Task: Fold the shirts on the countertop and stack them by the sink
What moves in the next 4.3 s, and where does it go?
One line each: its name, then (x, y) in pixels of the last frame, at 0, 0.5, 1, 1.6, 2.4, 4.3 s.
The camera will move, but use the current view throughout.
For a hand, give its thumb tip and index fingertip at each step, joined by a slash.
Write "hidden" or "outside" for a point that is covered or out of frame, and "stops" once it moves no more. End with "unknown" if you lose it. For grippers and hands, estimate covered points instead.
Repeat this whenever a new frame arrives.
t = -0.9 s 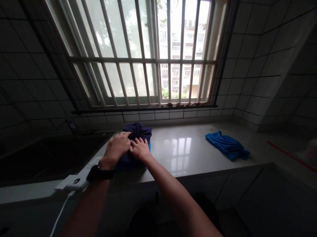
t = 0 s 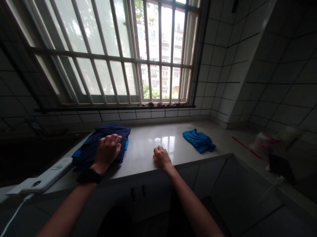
blue T-shirt with white print: (199, 140) (199, 140) (199, 140) (199, 140) hidden (152, 153)
left hand: (120, 144)/(124, 139) (141, 158)/(142, 157) stops

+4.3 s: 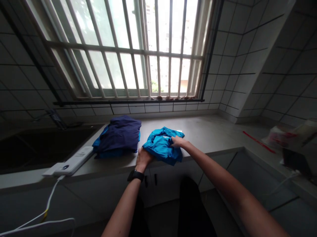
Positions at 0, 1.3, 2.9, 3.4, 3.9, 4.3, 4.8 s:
blue T-shirt with white print: (163, 145) (170, 143) (170, 144) (165, 144) (170, 134) (175, 148) (168, 144)
left hand: (153, 150)/(153, 146) (147, 146)/(151, 145) (154, 145)/(155, 148) (149, 143)/(150, 141) unknown
right hand: (171, 145)/(171, 141) (176, 143)/(179, 143) (169, 138)/(171, 138) (160, 125)/(157, 127) (171, 92)/(170, 94) (173, 94)/(174, 95) (185, 107)/(181, 105)

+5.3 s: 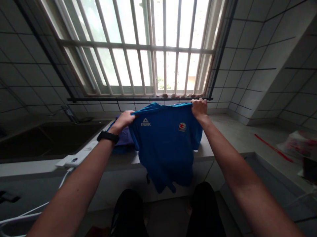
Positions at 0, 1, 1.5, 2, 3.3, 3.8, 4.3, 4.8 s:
blue T-shirt with white print: (166, 142) (165, 151) (169, 152) (172, 154) (175, 152) stops
right hand: (192, 104)/(189, 106) (180, 137)/(180, 133) (195, 139)/(195, 138) (205, 133)/(205, 133) (196, 137)/(194, 133) (181, 139)/(181, 135) stops

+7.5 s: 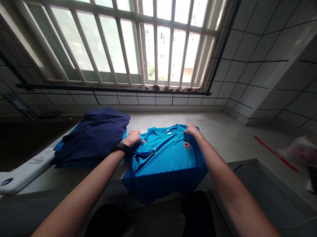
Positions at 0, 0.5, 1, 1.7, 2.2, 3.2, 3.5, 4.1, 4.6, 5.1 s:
blue T-shirt with white print: (166, 159) (162, 155) (161, 157) (162, 150) (161, 155) (158, 148) (158, 150) (161, 154) (160, 159) (165, 144)
left hand: (145, 142)/(140, 139) (140, 122)/(142, 118) unknown
right hand: (185, 130)/(185, 125) (183, 119)/(179, 117) (190, 143)/(188, 146) (183, 138)/(178, 135) (197, 167)/(191, 163) (173, 132)/(174, 128) (167, 155)/(167, 149) (187, 170)/(177, 164) (188, 174)/(179, 171) (181, 141)/(178, 136)

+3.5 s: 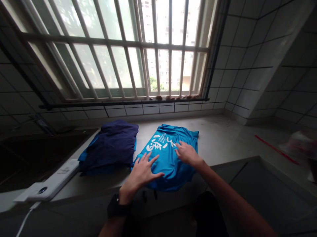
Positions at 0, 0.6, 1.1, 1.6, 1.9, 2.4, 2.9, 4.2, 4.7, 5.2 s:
blue T-shirt with white print: (167, 154) (171, 157) (171, 161) (173, 148) (174, 148) (173, 147) (168, 148) (165, 148) (162, 151) (162, 159)
left hand: (164, 172)/(160, 157) (149, 184)/(155, 170) (141, 173)/(145, 170) (161, 141)/(162, 139) (165, 144)/(166, 136) (166, 145)/(164, 138) (166, 153)/(158, 147) (166, 154)/(156, 153) (167, 159)/(156, 159) (140, 180)/(153, 173)
right hand: (176, 158)/(175, 152) (196, 171)/(186, 166) (197, 173)/(189, 171) (187, 144)/(184, 140) (182, 148)/(181, 142) (178, 146)/(177, 140) (172, 148)/(169, 143) (169, 158)/(168, 150) (170, 160)/(167, 152) (178, 178)/(165, 173)

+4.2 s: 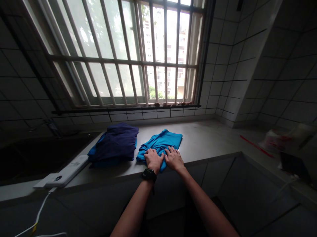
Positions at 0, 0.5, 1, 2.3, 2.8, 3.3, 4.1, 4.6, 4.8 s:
blue T-shirt with white print: (161, 147) (159, 149) (159, 156) (156, 148) (154, 152) (154, 155) (134, 132) (122, 135) (117, 136)
left hand: (162, 151)/(154, 151) (163, 155)/(153, 157) (139, 173)/(150, 168) (157, 151)/(155, 147) (162, 163)/(152, 155) (158, 171)/(153, 158) (129, 119)/(125, 118) unknown
right hand: (164, 155)/(164, 149) (165, 156)/(163, 151) (172, 172)/(161, 167) (167, 148)/(168, 144) (167, 149)/(169, 145) (168, 149)/(168, 147) stops

